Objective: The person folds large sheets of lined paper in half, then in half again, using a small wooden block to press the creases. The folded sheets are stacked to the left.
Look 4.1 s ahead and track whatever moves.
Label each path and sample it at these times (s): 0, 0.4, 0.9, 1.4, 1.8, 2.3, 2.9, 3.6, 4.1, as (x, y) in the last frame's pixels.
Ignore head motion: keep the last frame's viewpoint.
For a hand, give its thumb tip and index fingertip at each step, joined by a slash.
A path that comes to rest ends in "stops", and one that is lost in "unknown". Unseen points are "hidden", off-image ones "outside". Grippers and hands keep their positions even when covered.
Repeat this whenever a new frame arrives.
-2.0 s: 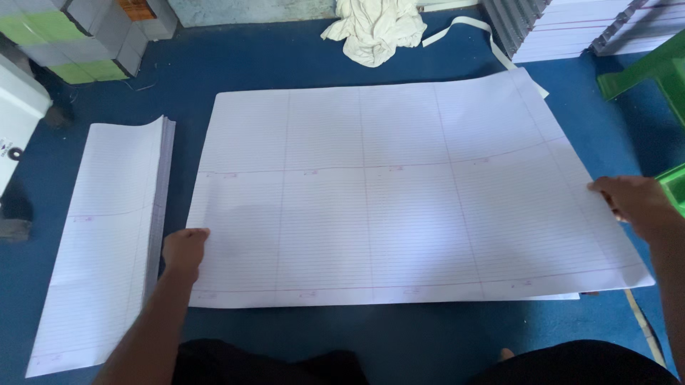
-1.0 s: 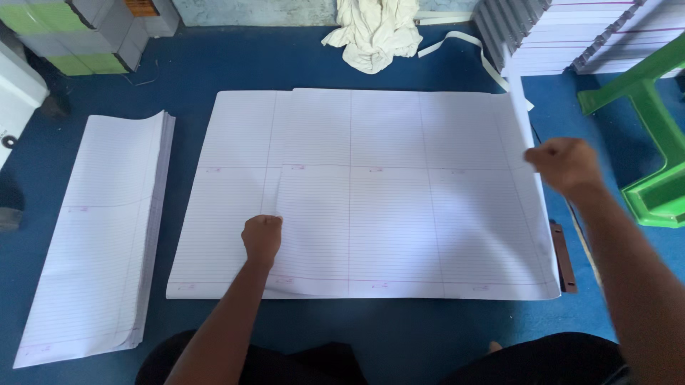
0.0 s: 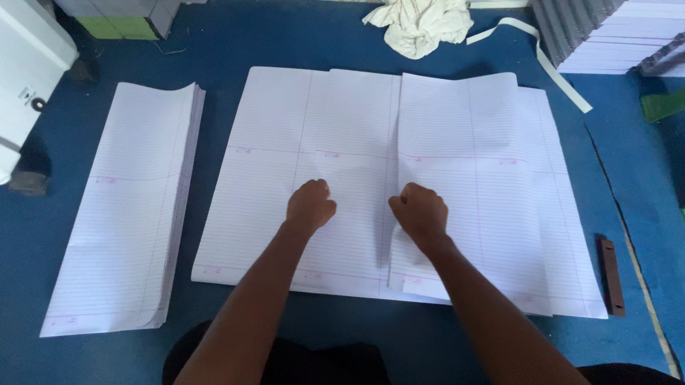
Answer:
large lined paper sheets: (428, 187) (426, 184) (422, 181) (391, 180) (393, 180) (390, 184) (389, 184) (386, 184) (393, 185)
left hand: (328, 204)/(325, 196) (365, 189)/(361, 196) (350, 189)/(344, 189) (318, 186)/(312, 186) (317, 187)/(311, 188) (314, 188)/(296, 177) (312, 187)/(297, 178) (307, 187)/(300, 177) (347, 197)/(328, 194)
right hand: (395, 200)/(405, 209) (359, 203)/(368, 211) (368, 197)/(376, 203) (455, 184)/(473, 164) (457, 194)/(480, 174) (480, 186)/(488, 173) (475, 187)/(485, 173) (464, 194)/(480, 172) (473, 188)/(486, 174)

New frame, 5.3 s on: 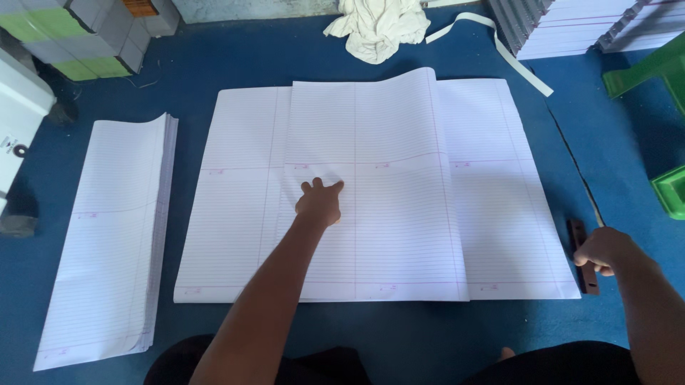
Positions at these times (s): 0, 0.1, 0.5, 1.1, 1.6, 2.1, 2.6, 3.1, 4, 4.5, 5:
large lined paper sheets: (369, 187) (369, 187) (371, 186) (371, 186) (371, 184) (371, 182) (370, 183) (366, 180) (365, 170) (366, 172) (364, 181)
dark brown wooden block: (583, 257) (583, 253) (560, 193) (431, 209) (444, 203) (447, 165) (439, 133) (430, 106) (426, 75) (426, 83) (431, 114)
left hand: (329, 217)/(340, 182) (328, 216)/(340, 182) (332, 211)/(342, 181) (331, 214)/(342, 182) (331, 209)/(343, 181) (331, 209)/(342, 180) (331, 205)/(340, 183) (332, 199)/(339, 180) (327, 204)/(337, 178) stops
right hand: (579, 261)/(594, 258) (579, 257)/(594, 254) (559, 204)/(571, 186) (453, 219)/(432, 206) (466, 217)/(442, 203) (470, 183)/(449, 168) (461, 154)/(442, 140) (451, 128)/(436, 115) (441, 99)/(437, 88) (447, 105)/(432, 92) (453, 133)/(435, 119)

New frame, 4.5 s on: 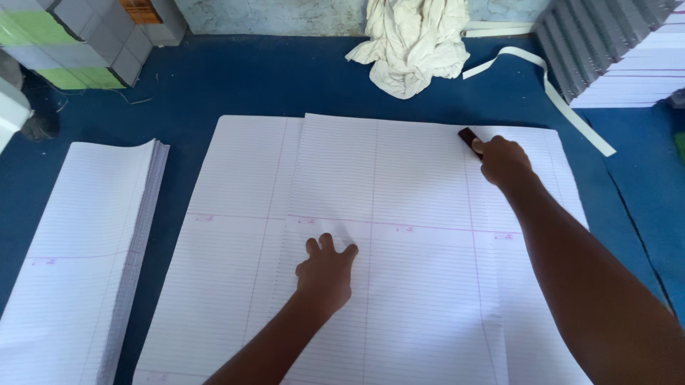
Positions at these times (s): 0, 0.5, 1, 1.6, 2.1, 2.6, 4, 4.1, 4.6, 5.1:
large lined paper sheets: (387, 244) (384, 254) stops
dark brown wooden block: (473, 143) (491, 210) (517, 313) outside outside outside outside outside outside outside
left hand: (337, 280)/(352, 248) (334, 283)/(352, 250) (334, 286)/(353, 248) (338, 278)/(347, 251) (342, 287)/(346, 251) (345, 284)/(345, 251) (345, 284)/(344, 251) (344, 283)/(344, 251) (343, 286)/(340, 257) (298, 278)/(288, 267)
right hand: (491, 162)/(473, 143) (498, 201)/(476, 179) (501, 245)/(479, 223) (515, 304)/(485, 282) (526, 358)/(491, 336) outside/(492, 376) (564, 360)/(558, 322) (580, 357)/(577, 321) (586, 345)/(596, 316) (544, 320)/(556, 298)

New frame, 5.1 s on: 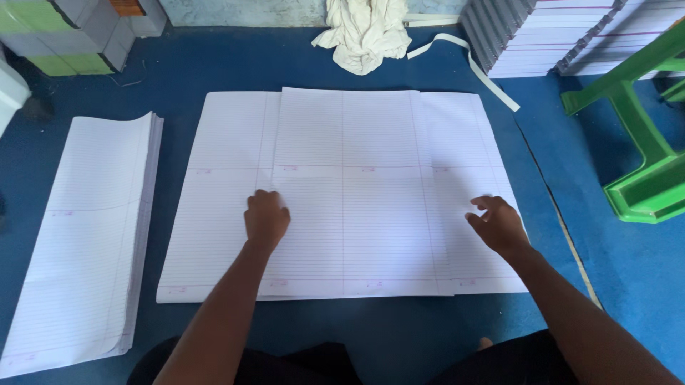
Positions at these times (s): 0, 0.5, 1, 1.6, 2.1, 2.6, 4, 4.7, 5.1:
left hand: (284, 210)/(276, 203) (268, 206)/(266, 207) (287, 202)/(289, 203) (302, 200)/(304, 201) (297, 205)/(301, 201) (295, 206)/(299, 204) (311, 217)/(298, 205) (305, 216)/(299, 205) (303, 217)/(301, 211)
right hand: (467, 216)/(475, 201) (430, 202)/(445, 193) (435, 186)/(438, 195) (372, 198)/(396, 204) (396, 200)/(403, 178) (382, 199)/(393, 176) (360, 200)/(371, 176) (352, 206)/(365, 180) (350, 208)/(364, 180)

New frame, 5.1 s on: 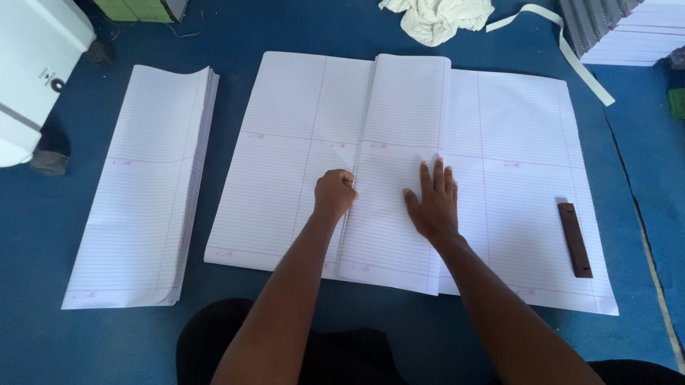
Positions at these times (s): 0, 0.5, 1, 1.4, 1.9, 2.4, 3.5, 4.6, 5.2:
dark brown wooden block: (575, 240) (575, 240) (575, 240) (575, 240) (575, 240) (575, 240) (577, 241) (429, 210) (425, 205)
left hand: (354, 194)/(352, 188) (351, 190)/(353, 182) (354, 193)/(353, 185) (353, 190)/(353, 181) (355, 179)/(350, 179) (362, 178)/(362, 169) (375, 211)/(371, 169) (390, 197)/(376, 157) (388, 220)/(375, 156)
right hand: (406, 192)/(426, 163) (403, 192)/(425, 164) (406, 191)/(431, 164) (401, 194)/(429, 165) (400, 194)/(428, 165) (410, 191)/(428, 165) (564, 247)/(584, 225) (453, 227)/(426, 212) (449, 226)/(422, 211)

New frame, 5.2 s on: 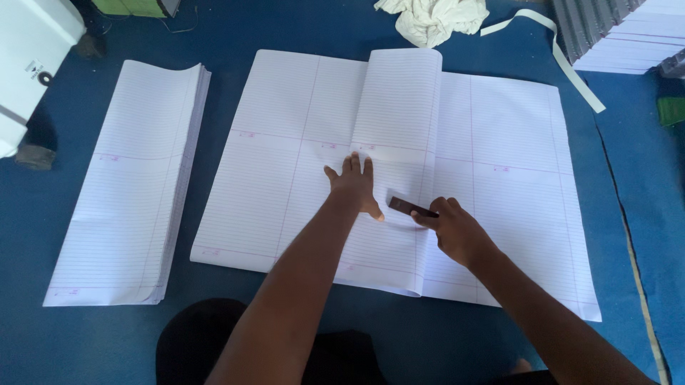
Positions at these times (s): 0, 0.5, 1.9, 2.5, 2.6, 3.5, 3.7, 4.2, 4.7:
dark brown wooden block: (414, 210) (417, 180) (421, 116) (422, 85) (421, 80) (428, 63) (428, 71) (430, 94) (432, 124)
right hand: (438, 231)/(412, 215) (444, 204)/(418, 188) (443, 141)/(424, 127) (444, 114)/(424, 99) (443, 109)/(425, 95) (447, 91)/(436, 72) (451, 98)/(439, 82) (446, 117)/(437, 105) (449, 143)/(439, 128)

